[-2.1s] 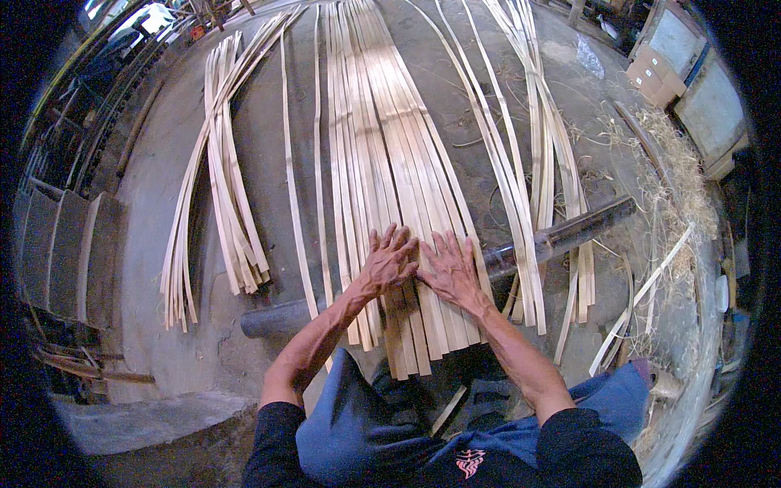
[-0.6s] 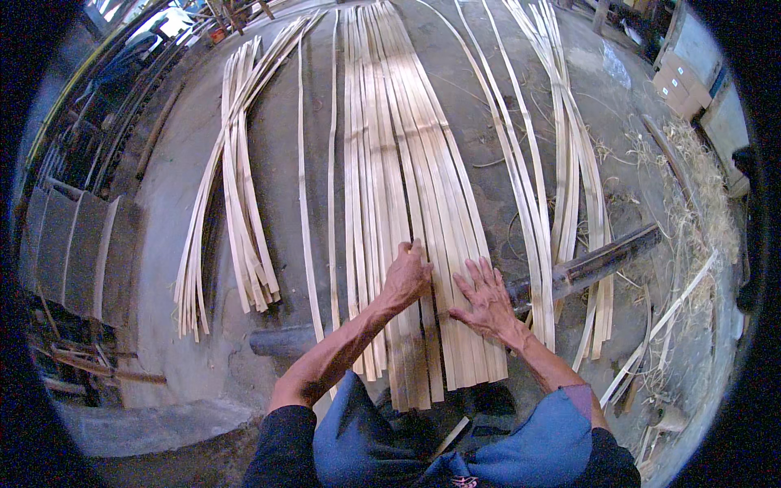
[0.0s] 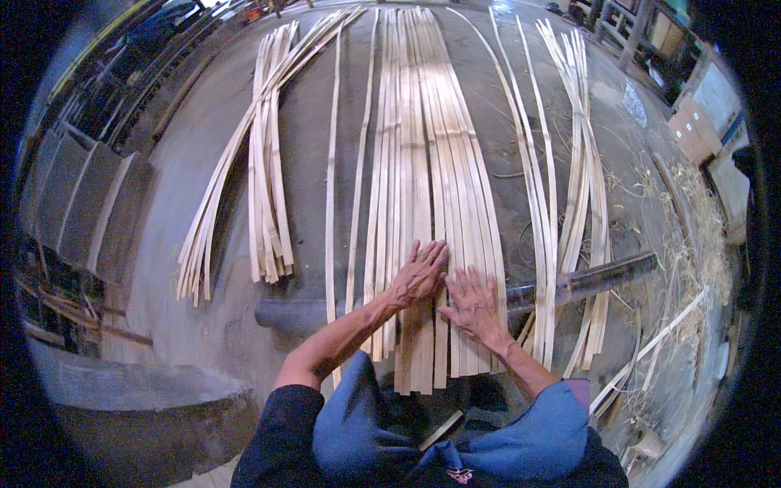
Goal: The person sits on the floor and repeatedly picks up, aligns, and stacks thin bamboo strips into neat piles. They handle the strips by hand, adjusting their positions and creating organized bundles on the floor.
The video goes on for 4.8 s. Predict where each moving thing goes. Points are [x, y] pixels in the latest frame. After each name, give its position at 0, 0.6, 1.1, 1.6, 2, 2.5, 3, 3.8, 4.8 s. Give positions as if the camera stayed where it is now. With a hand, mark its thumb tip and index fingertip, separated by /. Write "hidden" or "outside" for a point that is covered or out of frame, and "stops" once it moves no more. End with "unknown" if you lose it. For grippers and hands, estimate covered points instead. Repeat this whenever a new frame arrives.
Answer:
long pale bamboo strip: [331, 183] [333, 195] [391, 186] [462, 183] [456, 187] [456, 187] [438, 198] [471, 179] [418, 195]
left hand: [445, 275]/[445, 247] [338, 250]/[338, 249] [406, 238]/[400, 228] unknown
right hand: [442, 310]/[451, 278] [428, 317]/[429, 292] [415, 303]/[416, 288] [470, 266]/[473, 248] [458, 276]/[459, 261] [454, 275]/[462, 253] [450, 282]/[456, 262] [473, 264]/[481, 244] [432, 272]/[439, 255]

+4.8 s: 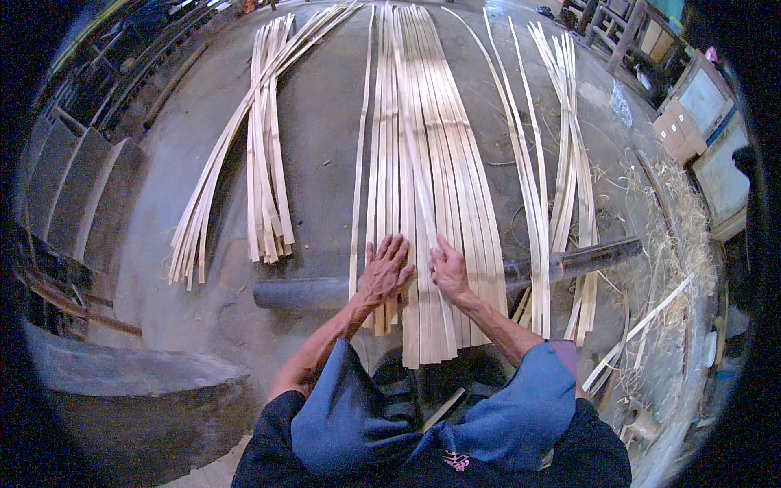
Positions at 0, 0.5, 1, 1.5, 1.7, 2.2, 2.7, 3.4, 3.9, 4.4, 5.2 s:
long pale bamboo strip: [417, 177] [406, 181] [413, 184] [400, 181] [400, 180] [397, 170] [396, 169] [397, 169] [387, 171] [376, 166] [383, 169]
narrow pale bamboo strip: [358, 167] [358, 167] [358, 167] [358, 167] [358, 167] [358, 167] [358, 167] [365, 163] [358, 161] [351, 156] [343, 162]
long pale bamboo strip: hidden hidden hidden hidden hidden hidden hidden [372, 164] [364, 162] [358, 157] [353, 164]
long pale bamboo strip: hidden hidden hidden hidden hidden hidden hidden [383, 168] [377, 168] [367, 164] [372, 168]
left hand: [411, 267]/[404, 241] [402, 266]/[401, 242] [402, 267]/[399, 243] stops
right hand: [432, 250]/[437, 234] [412, 268]/[418, 250] [418, 244]/[425, 221] [399, 255]/[406, 235] [399, 248]/[407, 228] [394, 245]/[401, 239] [397, 245]/[404, 236] [394, 257]/[399, 237] [380, 258]/[389, 233] [368, 249]/[378, 234] [381, 269]/[384, 253]

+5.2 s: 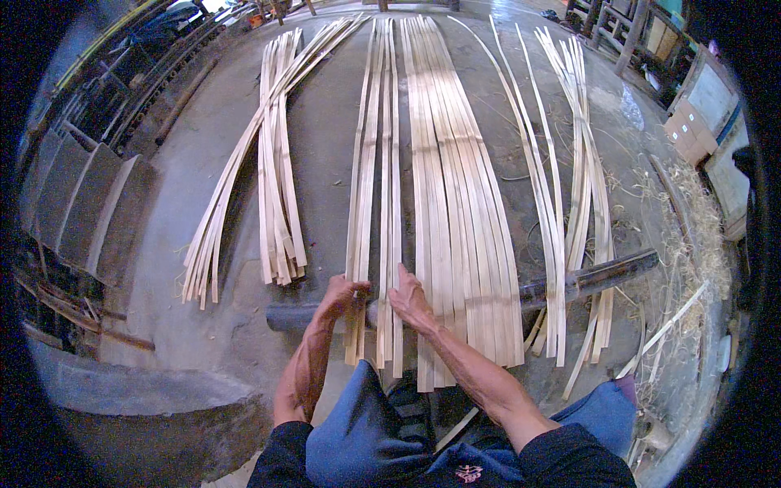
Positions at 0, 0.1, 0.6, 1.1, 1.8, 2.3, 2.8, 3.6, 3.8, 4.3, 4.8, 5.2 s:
long pale bamboo strip: [370, 187] [368, 186] [367, 187] [364, 184] [413, 184] [407, 187] [406, 192] [408, 196] stops
left hand: [370, 285]/[366, 284] [367, 285]/[363, 282] [347, 269]/[346, 275] [354, 276]/[344, 261] [400, 297]/[393, 270] [397, 298]/[397, 275] [396, 287]/[393, 266] [399, 277]/[387, 258] [384, 275]/[372, 259] [368, 274]/[365, 274] [378, 282]/[374, 272] [393, 280]/[391, 262]
right hand: [395, 291]/[398, 274] [392, 290]/[394, 277] [359, 288]/[359, 271] [359, 269]/[355, 264] [413, 262]/[409, 264] [405, 281]/[402, 273] [401, 304]/[413, 279] [409, 311]/[408, 299] [392, 315]/[393, 307] [395, 309]/[400, 308] [396, 293]/[396, 291] [406, 302]/[413, 286]

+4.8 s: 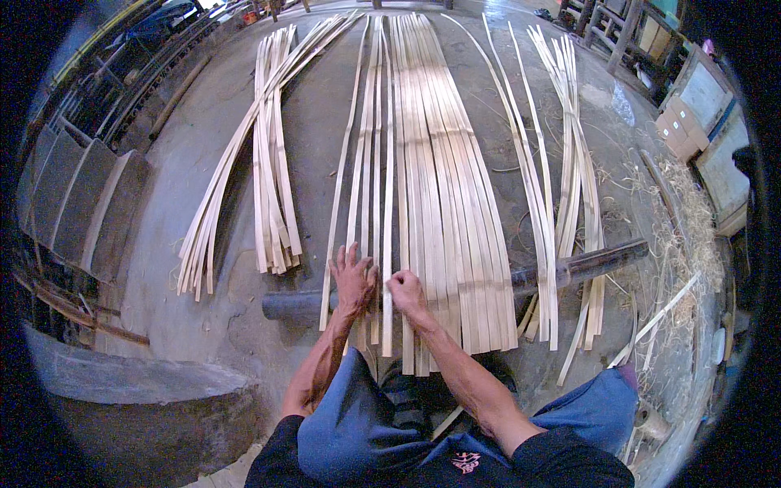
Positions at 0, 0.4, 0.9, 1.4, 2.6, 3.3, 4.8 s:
left hand: [372, 270]/[368, 261] [387, 268]/[385, 250] [393, 256]/[390, 247] [391, 257]/[392, 264] [392, 263]/[392, 256] [387, 264]/[383, 256] [405, 260]/[400, 258]
right hand: [390, 281]/[389, 279] [400, 289]/[406, 274] [400, 284]/[403, 267] [397, 295]/[398, 280] [404, 292]/[407, 276] [411, 290]/[413, 275] [411, 285]/[413, 269]

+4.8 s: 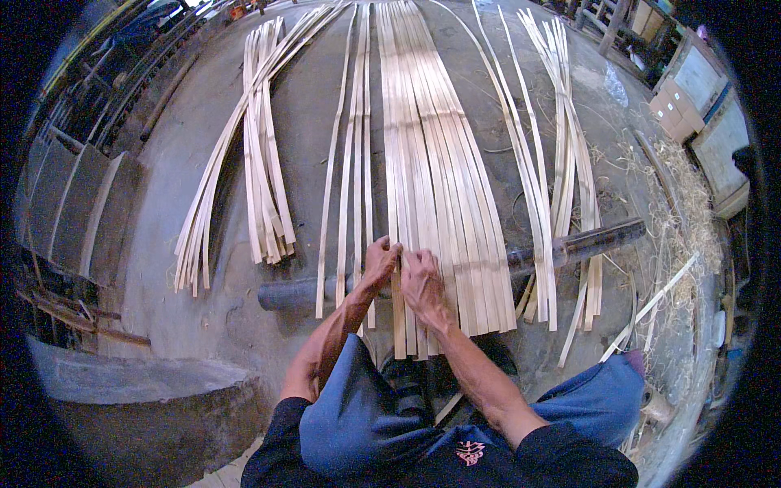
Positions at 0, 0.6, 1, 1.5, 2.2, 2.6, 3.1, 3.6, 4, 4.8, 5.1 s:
left hand: [399, 244]/[394, 243] [404, 246]/[389, 236] [400, 248]/[390, 242] [398, 244]/[393, 246] [407, 244]/[396, 240] [404, 241]/[397, 239] [397, 244]/[387, 233] [385, 237]/[389, 246] stops
right hand: [407, 269]/[408, 253] [406, 254]/[405, 237] [411, 257]/[409, 238] [409, 255]/[409, 236] [412, 249]/[415, 229] [413, 249]/[416, 228] [408, 253]/[409, 236] [389, 253]/[393, 244] [399, 239]/[406, 220] [398, 243]/[407, 230] [397, 245]/[405, 231]

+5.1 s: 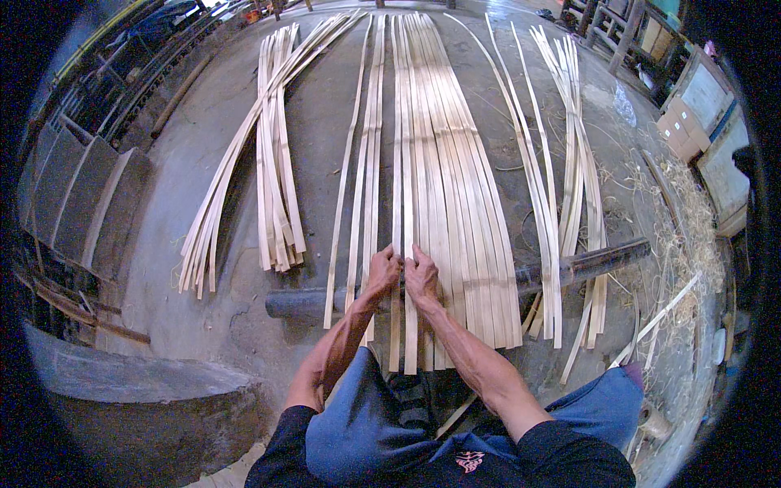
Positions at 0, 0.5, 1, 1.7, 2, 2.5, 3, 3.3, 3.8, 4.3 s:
long pale bamboo strip: [376, 181] [376, 181] [376, 181] [386, 184] [390, 183] [395, 186] [493, 106] [547, 153] [518, 186] [512, 196]
left hand: [397, 255]/[398, 254] [401, 255]/[394, 240] [403, 257]/[400, 250] [361, 272]/[361, 258] [377, 261]/[373, 249] [382, 267]/[378, 256] [404, 289]/[400, 266] [413, 284]/[404, 259] [497, 302]/[504, 267] [497, 302]/[502, 267]
right hand: [407, 258]/[415, 245] [406, 269]/[409, 257] [410, 269]/[414, 253] [375, 288]/[379, 267] [389, 282]/[388, 291] [389, 284]/[390, 278] [497, 141]/[492, 139] [560, 193]/[554, 194] [529, 256]/[533, 240] [513, 292]/[515, 268]

